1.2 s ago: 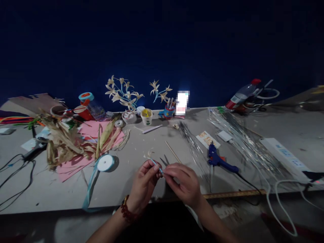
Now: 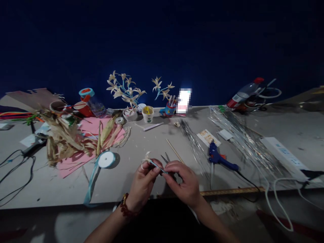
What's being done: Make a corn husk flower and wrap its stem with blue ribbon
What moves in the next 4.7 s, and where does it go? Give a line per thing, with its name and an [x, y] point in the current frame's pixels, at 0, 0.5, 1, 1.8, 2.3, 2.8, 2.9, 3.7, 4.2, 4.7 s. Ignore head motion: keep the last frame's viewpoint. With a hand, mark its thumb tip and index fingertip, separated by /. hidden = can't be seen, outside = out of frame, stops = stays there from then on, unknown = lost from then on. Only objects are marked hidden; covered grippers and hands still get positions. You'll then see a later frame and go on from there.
small corn husk flower with blue stem: [153, 163] [151, 162] [152, 158] [164, 128] stops
pale corn husk strip: [125, 138] [125, 138] [125, 138] [125, 138] [125, 138] [125, 138] [125, 138] [127, 140] [158, 156] [155, 159]
right hand: [165, 174]/[164, 173] [162, 173]/[162, 169] [161, 168]/[161, 169] [171, 132]/[170, 133] [167, 166]/[166, 173] [171, 156]/[170, 148] [170, 161]/[168, 157] [155, 166]/[153, 164] [155, 164]/[158, 168] [158, 167]/[159, 170]

